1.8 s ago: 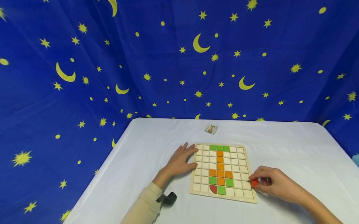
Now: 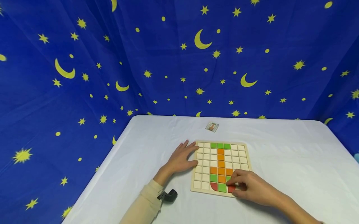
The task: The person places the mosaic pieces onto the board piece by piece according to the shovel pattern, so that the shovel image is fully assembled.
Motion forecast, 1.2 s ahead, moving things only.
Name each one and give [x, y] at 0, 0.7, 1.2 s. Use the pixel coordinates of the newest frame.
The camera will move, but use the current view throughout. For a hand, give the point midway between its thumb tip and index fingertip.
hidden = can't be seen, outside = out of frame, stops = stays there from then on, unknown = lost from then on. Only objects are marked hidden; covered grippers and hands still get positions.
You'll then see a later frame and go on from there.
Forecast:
right hand: [227, 190] [228, 190] [231, 183]

